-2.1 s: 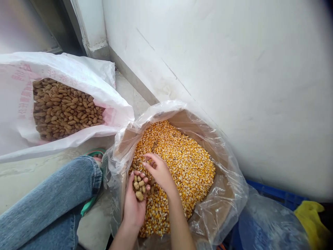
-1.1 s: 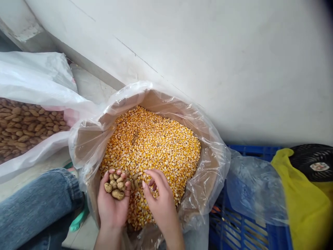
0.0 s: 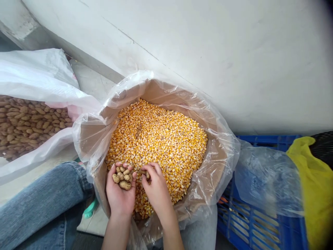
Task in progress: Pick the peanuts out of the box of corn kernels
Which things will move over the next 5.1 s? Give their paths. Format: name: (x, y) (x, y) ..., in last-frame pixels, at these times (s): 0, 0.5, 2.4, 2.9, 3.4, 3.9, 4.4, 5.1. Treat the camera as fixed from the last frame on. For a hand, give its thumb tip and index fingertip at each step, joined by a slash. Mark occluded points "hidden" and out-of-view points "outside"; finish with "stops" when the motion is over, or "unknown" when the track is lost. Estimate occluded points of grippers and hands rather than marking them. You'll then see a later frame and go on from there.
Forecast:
large handful of peanuts: (123, 176) (128, 174) (152, 202) (139, 186) (140, 185) (141, 185) (137, 184) (138, 184)
left hand: (117, 167)/(119, 166) (120, 166)/(122, 164) (147, 178)/(153, 181) (135, 170)/(138, 171) (139, 170)/(140, 172) (138, 168)/(140, 167) (134, 168)/(135, 168) (134, 169)/(136, 168)
right hand: (146, 176)/(140, 170) (141, 187)/(133, 181) (145, 190)/(145, 181) (142, 211)/(139, 195) (137, 197)/(137, 185) (158, 166)/(155, 158) (137, 138)/(134, 133) (138, 152)/(139, 151)

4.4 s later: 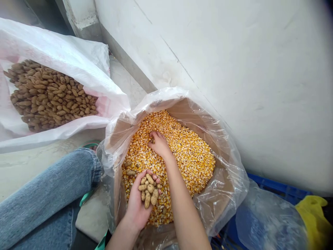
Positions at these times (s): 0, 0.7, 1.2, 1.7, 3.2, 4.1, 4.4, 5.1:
large handful of peanuts: (149, 190) (149, 190) (149, 191) (149, 189) (148, 189) (151, 195) (164, 217) (160, 212)
left hand: (148, 173)/(149, 174) (147, 174)/(150, 173) (147, 173)/(150, 173) (147, 174)/(149, 173) (146, 173)/(149, 173) (149, 176)/(153, 178) (162, 187)/(167, 194) (157, 184)/(162, 190)
right hand: (151, 143)/(149, 137) (152, 158)/(153, 157) (173, 153)/(166, 151) (172, 155)/(171, 149) (179, 163)/(178, 168) (166, 159)/(162, 160) (132, 177)/(131, 173) (128, 167)/(125, 163)

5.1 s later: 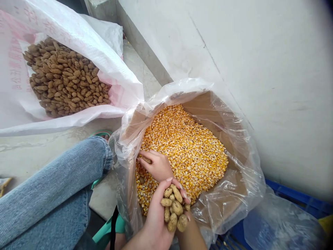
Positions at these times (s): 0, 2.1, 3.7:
large handful of peanuts: (174, 208) (167, 204) hidden
left hand: (170, 180)/(177, 186) (162, 175)/(168, 183) (186, 195)/(195, 181)
right hand: (141, 159)/(137, 155) (174, 183)/(175, 177) unknown

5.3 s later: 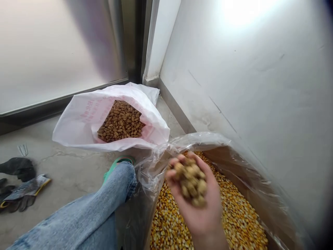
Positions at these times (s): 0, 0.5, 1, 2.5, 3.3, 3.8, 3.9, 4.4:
right hand: (189, 154)/(183, 149) (200, 187)/(191, 182) (219, 171)/(220, 170) (215, 168)/(213, 163) (197, 170)/(192, 168) (208, 200)/(194, 200) (213, 211)/(197, 208) outside

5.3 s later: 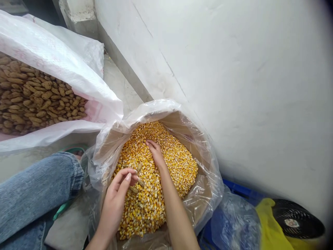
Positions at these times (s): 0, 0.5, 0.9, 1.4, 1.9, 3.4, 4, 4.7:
small handful of peanuts: hidden hidden hidden hidden hidden (140, 191) (139, 193) (142, 198)
left hand: (130, 175)/(134, 173) (130, 177)/(134, 174) (130, 178)/(134, 176) (130, 176)/(134, 173) (129, 177)/(132, 174) (142, 182)/(144, 186) (141, 183)/(144, 186) (144, 186)/(148, 190)
right hand: (147, 144)/(144, 141) (166, 183)/(157, 179) (166, 153)/(163, 148) (157, 154)/(153, 149) (177, 204)/(175, 194) (159, 213)/(157, 205) (151, 228)/(150, 222) (152, 231)/(152, 226)

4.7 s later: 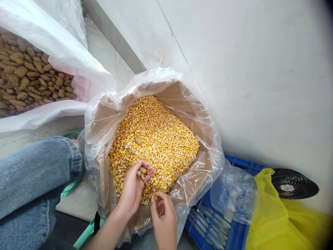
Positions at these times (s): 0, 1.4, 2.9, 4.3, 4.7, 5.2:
small handful of peanuts: (142, 173) (129, 167) (126, 168) (120, 166) (122, 166) (123, 166)
left hand: (143, 162)/(147, 166) (128, 157)/(131, 159) (124, 156)/(129, 152) (116, 157)/(118, 158) stops
right hand: (154, 200)/(154, 196) (150, 193)/(153, 185) (145, 180)/(145, 173) (133, 154)/(132, 150) (140, 145)/(140, 140) (138, 169)/(135, 162)

